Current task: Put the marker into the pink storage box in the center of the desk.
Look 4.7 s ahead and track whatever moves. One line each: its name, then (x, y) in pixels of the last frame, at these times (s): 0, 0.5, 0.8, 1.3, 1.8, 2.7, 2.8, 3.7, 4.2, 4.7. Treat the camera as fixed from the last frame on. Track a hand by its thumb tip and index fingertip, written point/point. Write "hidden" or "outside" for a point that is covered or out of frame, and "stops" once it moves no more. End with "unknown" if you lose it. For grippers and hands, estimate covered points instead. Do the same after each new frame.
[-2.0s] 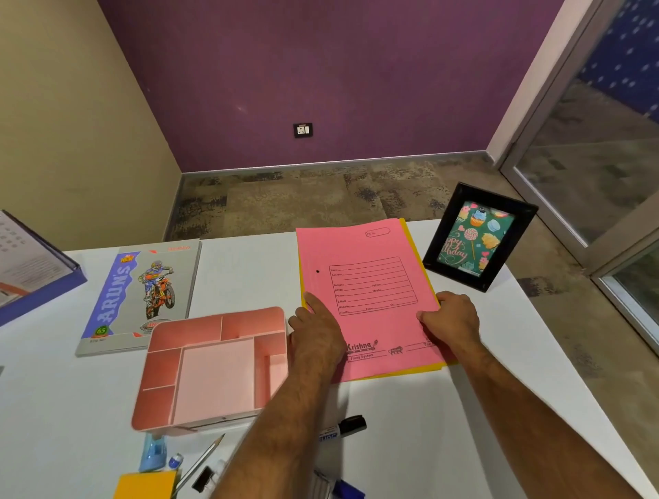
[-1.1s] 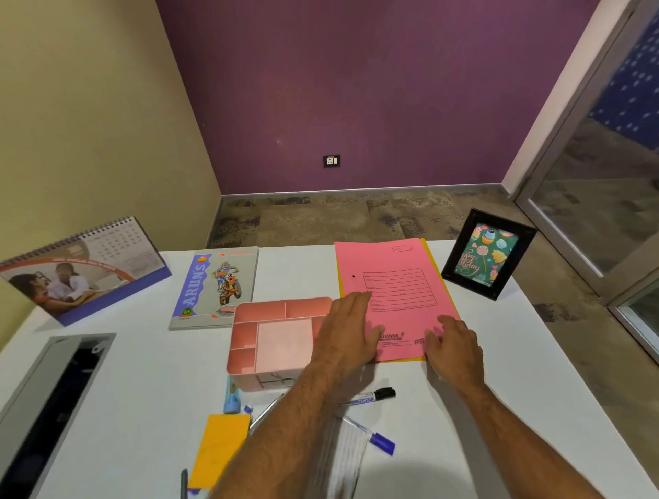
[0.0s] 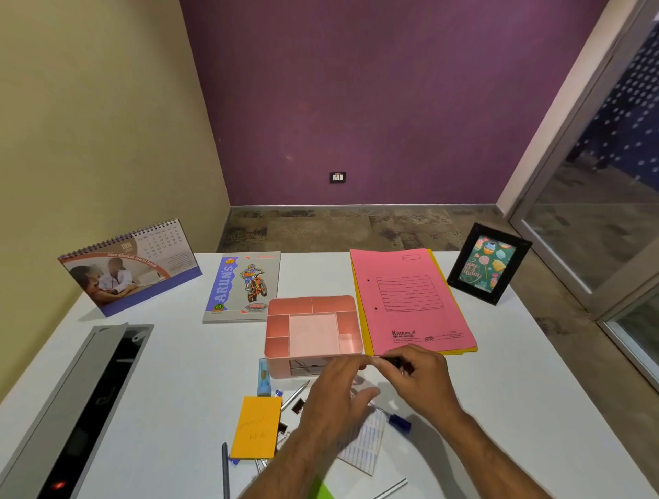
black-capped marker: (377, 359) (353, 317) (339, 310) (342, 331) hidden hidden hidden hidden (353, 350) (353, 350)
blue-capped marker: (386, 417) (386, 417) (384, 416) (399, 382) (377, 328) (344, 324) (343, 327) (345, 339) (346, 347) (346, 347)
blue-capped marker: hidden hidden (343, 397) (343, 397) (343, 397) (343, 397) (342, 399) (373, 345) (361, 319) (343, 324)
green-capped pen: hidden (337, 407) (337, 407) (337, 407) (337, 407) (337, 407) (337, 407) (337, 407) (337, 407) (347, 420)
left hand: (379, 388)/(376, 361) (364, 322)/(355, 309) (351, 317)/(344, 306) (346, 332)/(342, 319) (374, 335)/(374, 309) (352, 324)/(345, 317) (351, 324)/(343, 320) (360, 355)/(361, 343) (348, 322)/(349, 311) (349, 324)/(346, 321)
right hand: (376, 361)/(378, 361) (392, 365)/(392, 366) (391, 433)/(396, 418) (414, 387)/(417, 376) (375, 330)/(386, 319) (345, 402)/(354, 396) (349, 404)/(356, 399) (378, 342)/(375, 344) (371, 357)/(368, 362) (354, 432)/(359, 429)

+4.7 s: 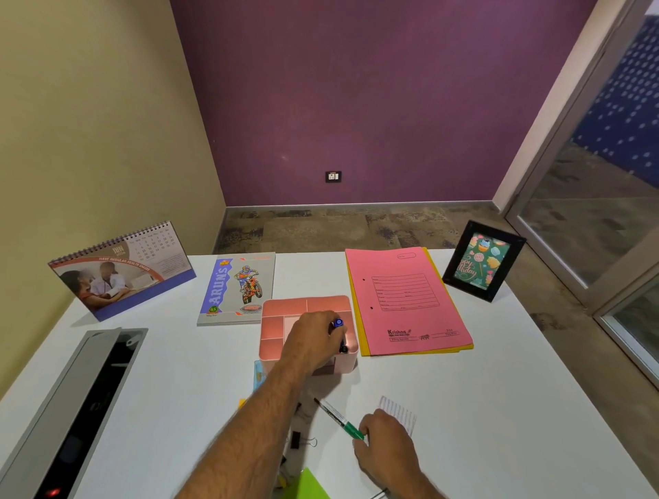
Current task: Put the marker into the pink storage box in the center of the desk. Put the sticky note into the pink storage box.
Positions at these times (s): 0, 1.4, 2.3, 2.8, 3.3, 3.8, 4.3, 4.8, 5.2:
blue-capped marker: (338, 324) (339, 341) stops
green-capped pen: (342, 422) (329, 307) (337, 334) stops
orange sticky note pad: (242, 403) (242, 403) (242, 403) (242, 403) (249, 434) (250, 428) (278, 420) (318, 414) (348, 437)
left hand: (343, 324)/(341, 321) (340, 315)/(333, 303) (320, 322)/(319, 317) (257, 380)/(234, 386) (255, 427)/(230, 409) (245, 414)/(239, 408) (273, 410)/(271, 401) (268, 407)/(261, 409) (243, 434)/(234, 434)
right hand: (351, 432)/(355, 429) (353, 409)/(358, 397) (357, 443)/(374, 419) (357, 441)/(376, 426) (354, 440)/(373, 418) (361, 442)/(370, 408) (322, 420)/(330, 385) (335, 403)/(333, 397) (360, 426)/(362, 420)

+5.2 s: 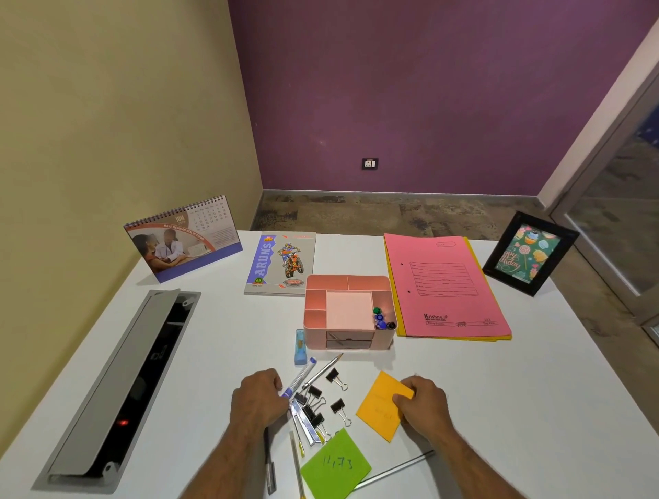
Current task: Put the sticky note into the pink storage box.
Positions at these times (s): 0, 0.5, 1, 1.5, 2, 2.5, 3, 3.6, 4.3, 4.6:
blue-capped marker: (299, 379) (303, 376) (324, 338) (378, 291) (387, 312) (390, 320) stops
orange sticky note pad: (384, 405) (383, 408) (381, 410) (381, 410) (381, 410) (383, 408) (391, 371) (371, 274) (377, 276) (375, 285)
white patterned note pad: hidden hidden hidden hidden hidden hidden (420, 409) (419, 405) (424, 392) (419, 376)
left hand: (287, 392)/(279, 391) (289, 383)/(281, 388) (331, 331)/(323, 317) (382, 283)/(375, 264) (381, 313)/(393, 294) (376, 323)/(394, 306) (393, 351)/(395, 334) (360, 273)/(361, 267) (363, 270)/(363, 261) (360, 284)/(363, 276)
right hand: (395, 398)/(398, 392) (395, 392)/(399, 386) (389, 396)/(405, 385) (394, 396)/(411, 402) (386, 405)/(403, 396) (385, 399)/(400, 386) (395, 360)/(401, 351) (414, 417)/(429, 378) (441, 384)/(438, 379) (435, 367)/(430, 362)

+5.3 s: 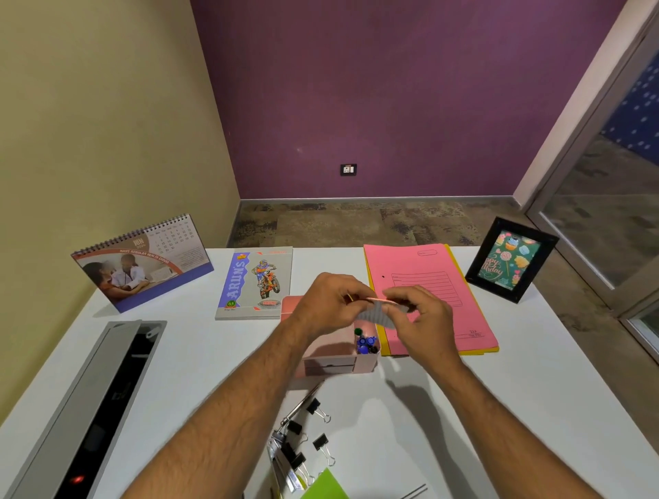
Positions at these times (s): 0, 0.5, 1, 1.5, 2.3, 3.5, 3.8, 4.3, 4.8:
white patterned note pad: (378, 311) (350, 294) (358, 303) (355, 306) (354, 305) (354, 305) hidden hidden hidden
green sticky note: (325, 487) (325, 487) (325, 488) (368, 347) (354, 283) (353, 288) (356, 302) (350, 305) (350, 305)
silver pencil: (414, 493) (414, 493) (414, 493) (414, 493) (414, 493) (414, 493) (414, 493) (414, 493) outside
left hand: (369, 303)/(373, 294) (337, 292)/(340, 287) (344, 298)/(348, 293) (338, 305)/(340, 300) (342, 274)/(342, 266) (340, 292)/(341, 276) (339, 299)/(341, 289) (337, 314)/(338, 300) (329, 351)/(332, 343)
right hand: (387, 306)/(387, 290) (330, 484)/(316, 463) (340, 476)/(342, 474) (392, 360)/(398, 355) (393, 395)/(399, 382) (389, 413)/(401, 395) (388, 417)/(400, 393) (390, 427)/(393, 412) outside

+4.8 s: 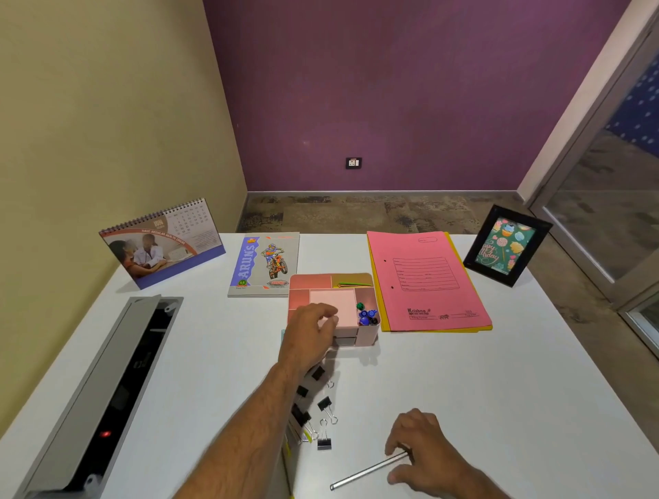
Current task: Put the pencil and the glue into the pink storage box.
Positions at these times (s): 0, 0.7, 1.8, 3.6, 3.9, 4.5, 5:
silver pencil: (371, 470) (345, 366) (298, 277) (307, 282) hidden hidden hidden
yellow-tipped pencil: hidden (285, 474) hidden hidden hidden (304, 356) (326, 290)
left hand: (334, 320)/(337, 314) (333, 352)/(330, 352) (301, 272)/(299, 270) unknown
right hand: (386, 483)/(389, 458) (362, 388)/(362, 391) (341, 391)/(329, 372) unknown

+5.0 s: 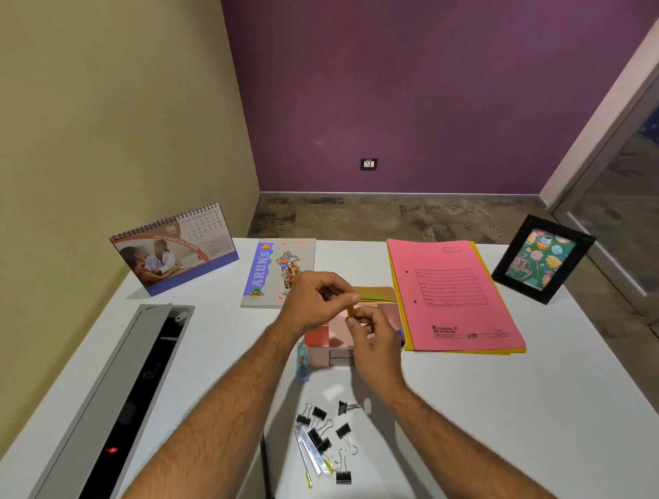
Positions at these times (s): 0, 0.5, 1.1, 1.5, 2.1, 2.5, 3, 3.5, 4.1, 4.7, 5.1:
yellow-tipped pencil: (351, 312) (320, 281) (322, 281) (320, 285) (318, 291) stops
dark gray pen: (266, 468) (266, 468) (284, 441) (282, 426) (346, 305) (329, 274) (327, 287) (312, 297) stops
small blue glue bottle: (303, 363) (303, 363) (303, 363) (303, 363) (303, 363) (303, 363) (303, 363) (303, 363) (302, 360) (288, 344) (315, 341)
left hand: (356, 296)/(352, 293) (319, 262)/(315, 260) (326, 275)/(320, 271) (319, 287)/(320, 280) (349, 296)/(346, 290) (324, 260)/(322, 253) (329, 279)/(329, 273) (304, 279)/(304, 270) (313, 378)/(300, 357) (296, 345)/(290, 333) (323, 342)/(319, 328)
right hand: (351, 318)/(352, 312) (299, 428)/(278, 420) outside/(295, 496) (295, 422)/(281, 422) (343, 314)/(347, 304) (364, 389)/(365, 386) (385, 424)/(396, 409) (384, 422)/(396, 410) (384, 427)/(399, 403) (383, 422)/(390, 411) (325, 361)/(328, 325)

